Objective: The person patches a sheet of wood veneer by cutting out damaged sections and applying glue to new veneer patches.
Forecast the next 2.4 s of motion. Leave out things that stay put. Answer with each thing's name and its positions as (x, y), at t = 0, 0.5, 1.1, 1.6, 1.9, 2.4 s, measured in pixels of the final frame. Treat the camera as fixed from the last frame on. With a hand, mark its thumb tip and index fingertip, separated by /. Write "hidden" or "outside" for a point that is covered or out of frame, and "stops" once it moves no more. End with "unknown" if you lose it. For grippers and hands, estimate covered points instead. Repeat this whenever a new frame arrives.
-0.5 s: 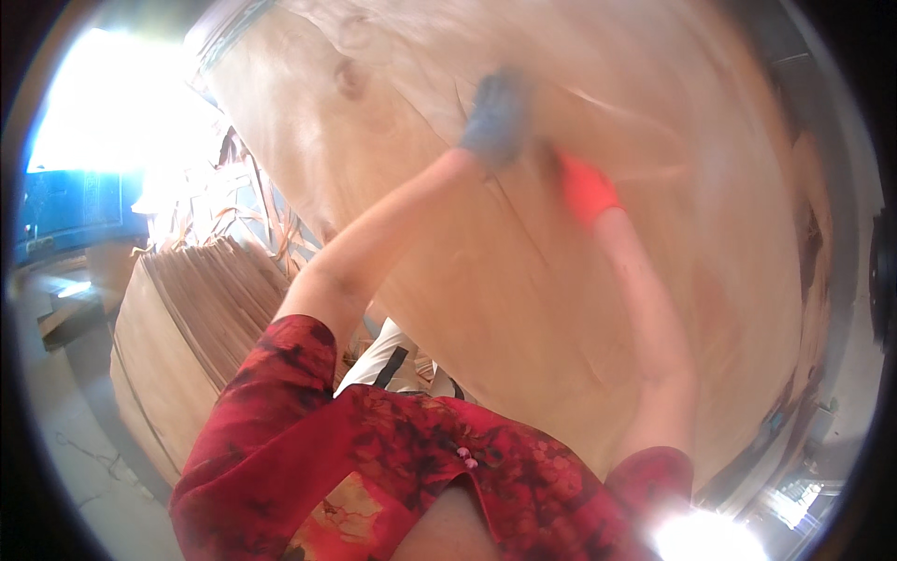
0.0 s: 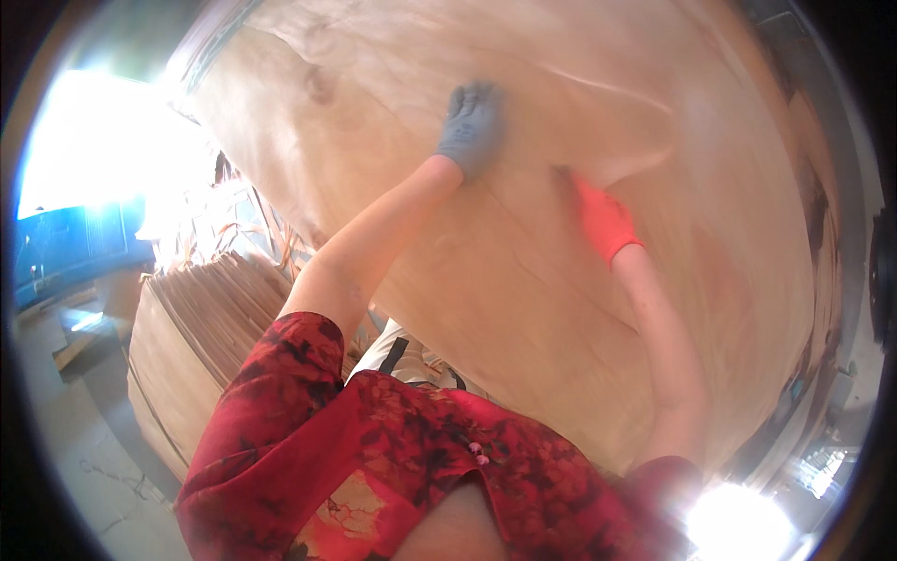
small dark utility knife: (565, 181) (565, 181) (594, 224) (621, 281) (627, 322) (655, 357)
left hand: (501, 119)/(495, 89) (549, 158)/(547, 122) (545, 161)/(545, 128) (540, 153)/(540, 121) (537, 151)/(538, 120) (542, 158)/(542, 128)
right hand: (582, 201)/(568, 173) (572, 187)/(568, 167) (616, 246)/(603, 219) (631, 311)/(626, 281) (629, 349)/(631, 322) (645, 364)/(663, 340)

